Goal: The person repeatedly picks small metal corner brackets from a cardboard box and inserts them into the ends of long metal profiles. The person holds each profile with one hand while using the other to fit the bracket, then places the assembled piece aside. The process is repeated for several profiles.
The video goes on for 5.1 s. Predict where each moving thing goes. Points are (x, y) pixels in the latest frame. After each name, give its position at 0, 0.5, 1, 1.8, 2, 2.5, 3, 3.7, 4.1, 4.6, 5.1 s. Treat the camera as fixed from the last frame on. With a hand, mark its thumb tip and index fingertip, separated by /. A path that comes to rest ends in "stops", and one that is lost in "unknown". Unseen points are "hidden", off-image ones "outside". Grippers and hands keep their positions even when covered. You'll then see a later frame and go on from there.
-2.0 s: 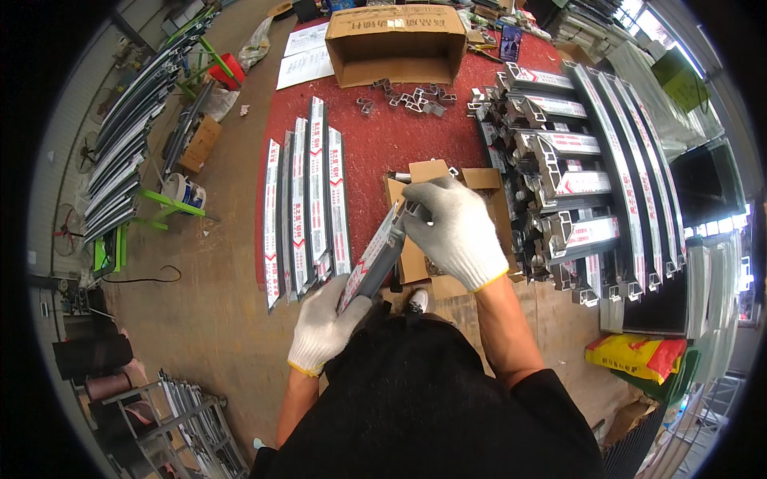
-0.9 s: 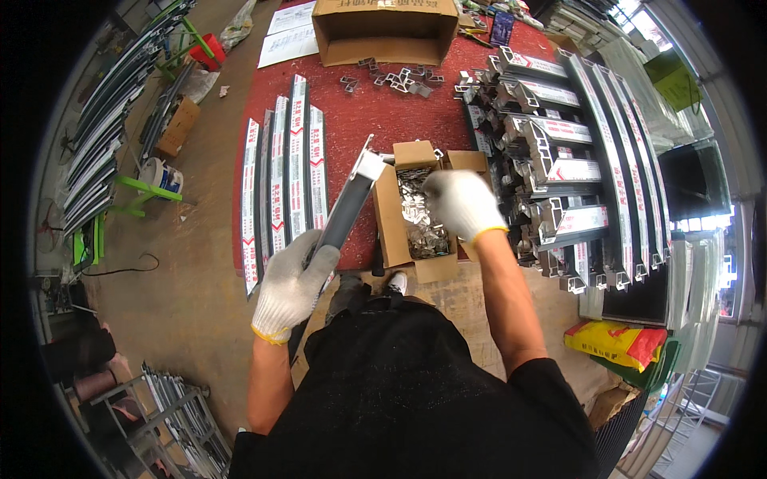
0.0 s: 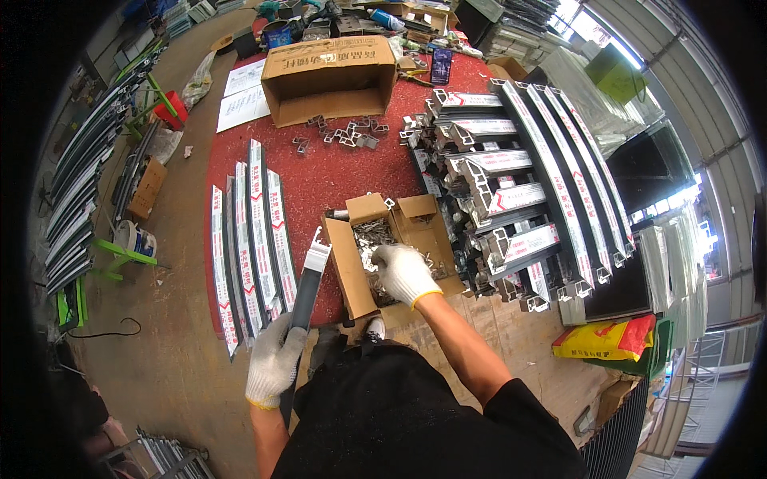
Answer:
long grey metal profile with printed film: (302, 311) (310, 325) (315, 343) (320, 343) (318, 341) (320, 338) (317, 334) (199, 269) (277, 313) (321, 355) (303, 340)
aluminium corner bracket: (318, 255) (327, 269) (331, 284) (333, 282) (330, 280) (332, 278) (327, 271) (96, 158) hidden hidden hidden
small shiny metal corner plate: (374, 255) (376, 252) (372, 236) (355, 262) (354, 261) (353, 259) hidden hidden hidden hidden hidden
left hand: (301, 329)/(298, 325) (304, 339)/(308, 341) (308, 353)/(325, 355) (308, 351)/(332, 357) (307, 350)/(332, 355) (307, 346)/(334, 350) (304, 341)/(329, 348) (111, 203)/(155, 189) (209, 285)/(179, 250) (317, 383)/(303, 354) (307, 371)/(295, 358)
right hand: (381, 262)/(378, 258) (383, 260)/(383, 248) (392, 248)/(384, 228) (362, 256)/(352, 245) (360, 256)/(353, 242) (358, 254)/(348, 241) (374, 268)/(339, 240) (281, 341)/(280, 291) (336, 345)/(322, 315) (413, 239)/(412, 222) (421, 260)/(421, 258)

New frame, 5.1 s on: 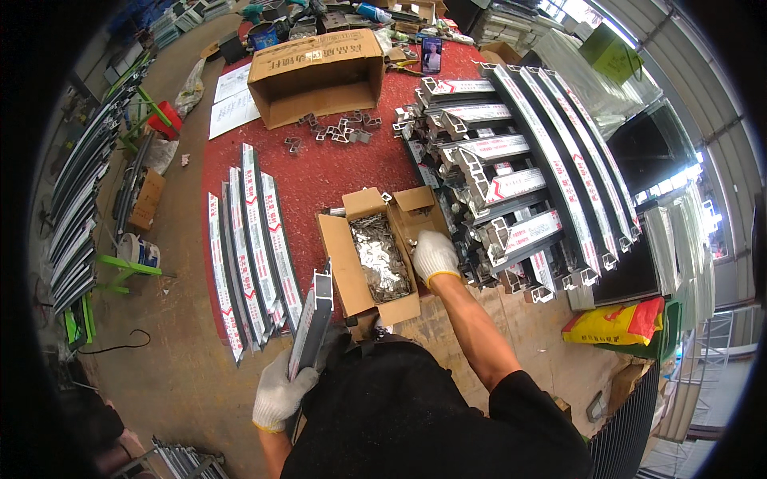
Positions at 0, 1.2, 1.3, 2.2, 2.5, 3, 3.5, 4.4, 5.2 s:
long grey metal profile with printed film: (307, 341) (317, 319) (319, 319) (317, 319) (318, 316) (312, 314) (322, 322) (281, 329) (266, 350)
small shiny metal corner plate: hidden (389, 257) (380, 257) (354, 277) (353, 270) (345, 269) (348, 238) hidden hidden
left hand: (312, 373)/(300, 360) (329, 351)/(297, 334) (329, 352)/(296, 334) (330, 353)/(294, 334) (330, 351)/(294, 330) (324, 349)/(296, 330) (330, 359)/(300, 334) (296, 357)/(280, 343) (276, 375)/(270, 360)
right hand: (423, 253)/(423, 251) (398, 256)/(395, 243) (389, 263)/(387, 248) (366, 270)/(361, 256) (370, 270)/(363, 258) (359, 271)/(351, 268) (357, 234)/(346, 238) (383, 224)/(380, 217) (359, 142)/(362, 138)

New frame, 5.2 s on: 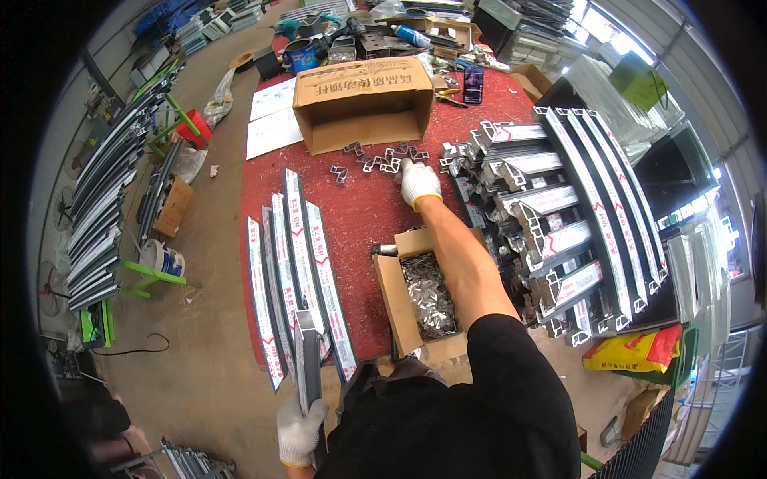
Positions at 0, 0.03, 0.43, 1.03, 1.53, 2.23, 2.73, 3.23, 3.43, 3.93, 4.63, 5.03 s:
long grey metal profile with printed film: (309, 381) (309, 378) (327, 369) (353, 382) (365, 390) (372, 379) (372, 373) (384, 358) (380, 356) (353, 357) (342, 362) (346, 364)
aluminium corner bracket: (405, 171) (406, 170) (391, 219) (390, 316) (397, 333) (407, 319) (404, 321) (423, 312) (415, 315) (389, 315) (363, 319) (366, 322)
left hand: (319, 405)/(311, 389) (318, 403)/(311, 385) (331, 402)/(337, 387) (357, 411)/(360, 398) (363, 413)/(369, 402) (368, 408)/(370, 401) (371, 400)/(370, 400) (389, 390)/(361, 380) (388, 387)/(362, 378) (364, 388)/(338, 375) (358, 391)/(336, 383) (360, 391)/(340, 384)
right hand: (403, 173)/(406, 169) (404, 172)/(408, 168) (390, 224)/(397, 191) (384, 318)/(382, 279) (401, 335)/(388, 302) (399, 327)/(396, 297) (399, 324)/(393, 313) (427, 295)/(417, 290) (420, 293)/(414, 290) (448, 276)/(442, 264) (426, 294)/(427, 293) (421, 299)/(423, 294)

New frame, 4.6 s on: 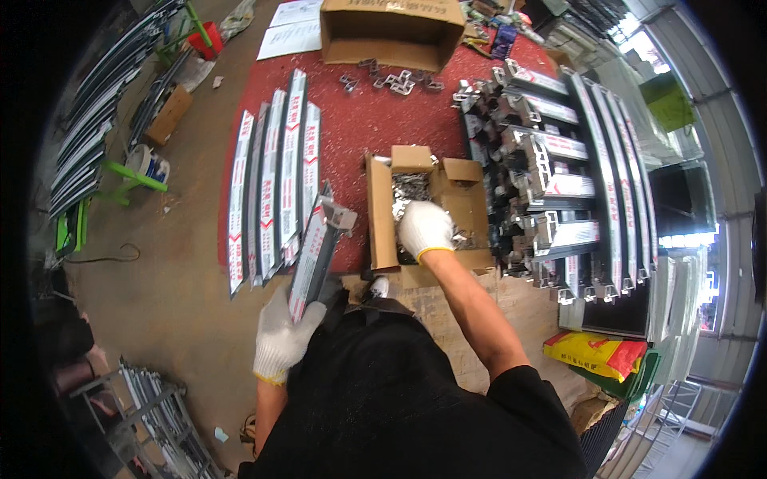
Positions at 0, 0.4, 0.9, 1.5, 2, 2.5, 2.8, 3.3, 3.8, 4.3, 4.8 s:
long grey metal profile with printed film: (308, 269) (312, 272) (335, 267) (352, 272) (354, 276) (354, 276) (356, 272) (314, 297) (439, 181) (572, 158) (586, 169)
aluminium corner bracket: (342, 218) (343, 222) (373, 229) (400, 238) (405, 245) (406, 248) (398, 246) hidden hidden hidden hidden
small shiny metal corner plate: hidden (402, 215) (427, 212) (432, 203) (413, 204) (408, 207) (408, 208) hidden hidden hidden hidden
left hand: (318, 304)/(296, 293) (320, 304)/(300, 295) (337, 308)/(314, 289) (353, 316)/(325, 289) (353, 320)/(326, 291) (350, 321)/(320, 291) (346, 314)/(318, 293) (323, 315)/(305, 281) (390, 270)/(424, 214) (390, 274)/(399, 229) (327, 245)/(305, 217)
right hand: (410, 222)/(411, 222) (405, 221)/(407, 219) (429, 224)/(430, 208) (441, 209)/(439, 200) (425, 208)/(426, 201) (420, 217)/(420, 206) (412, 219)/(407, 209) (383, 283)/(396, 230) (467, 291)/(495, 239) (567, 226)/(585, 206) (568, 234)/(593, 206)

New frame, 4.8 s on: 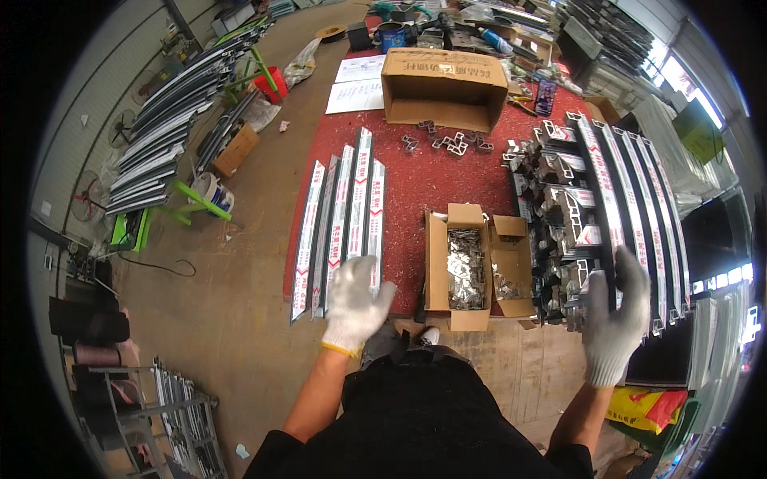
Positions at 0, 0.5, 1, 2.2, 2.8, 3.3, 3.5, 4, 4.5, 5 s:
long grey metal profile with printed film: (358, 198) (358, 198) (358, 204) (292, 265) (350, 303) (350, 298) (350, 302) (369, 302) (377, 305) (369, 303)
left hand: (386, 287)/(368, 261) (344, 259)/(328, 249) (315, 286)/(296, 272) (300, 262)/(305, 249) (352, 305)/(352, 294) (355, 308)/(356, 294) (354, 309)/(351, 297) (374, 307)/(371, 298) (380, 313)/(373, 298) (373, 314)/(368, 300)
right hand: (596, 279)/(617, 251) (369, 325)/(370, 311) (357, 247)/(372, 249) (468, 289)/(470, 274) (479, 283)/(479, 278) (509, 288)/(509, 280) (496, 275)/(498, 269) (494, 272)/(497, 270) (512, 287)/(512, 274) (499, 289)/(501, 289)

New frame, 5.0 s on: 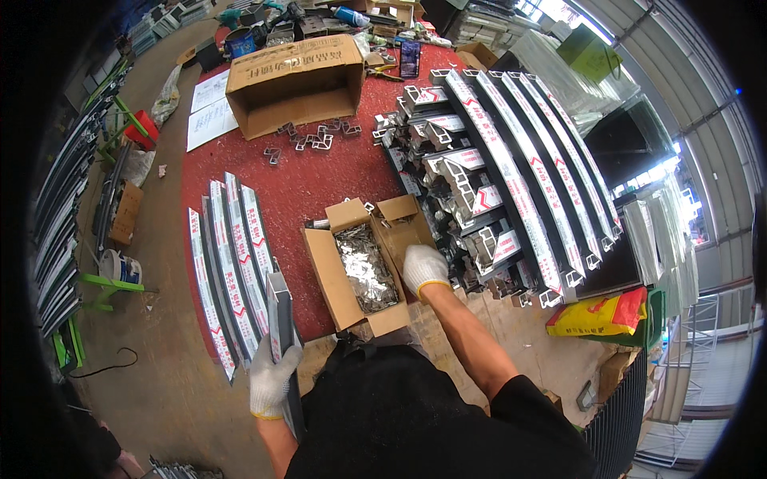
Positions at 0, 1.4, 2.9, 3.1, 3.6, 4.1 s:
long grey metal profile with printed film: (283, 347) (292, 340) (305, 322) (305, 321) (305, 320) (302, 314)
left hand: (295, 350)/(286, 335) (306, 347)/(288, 332) (322, 349)/(292, 328) (323, 350)/(293, 328) (321, 345)/(294, 331) (321, 344)/(294, 329)
right hand: (412, 269)/(414, 267) (407, 254)/(419, 244) (343, 283)/(342, 278) (341, 282)/(342, 277) (338, 285)/(340, 277) (335, 280)/(331, 278)

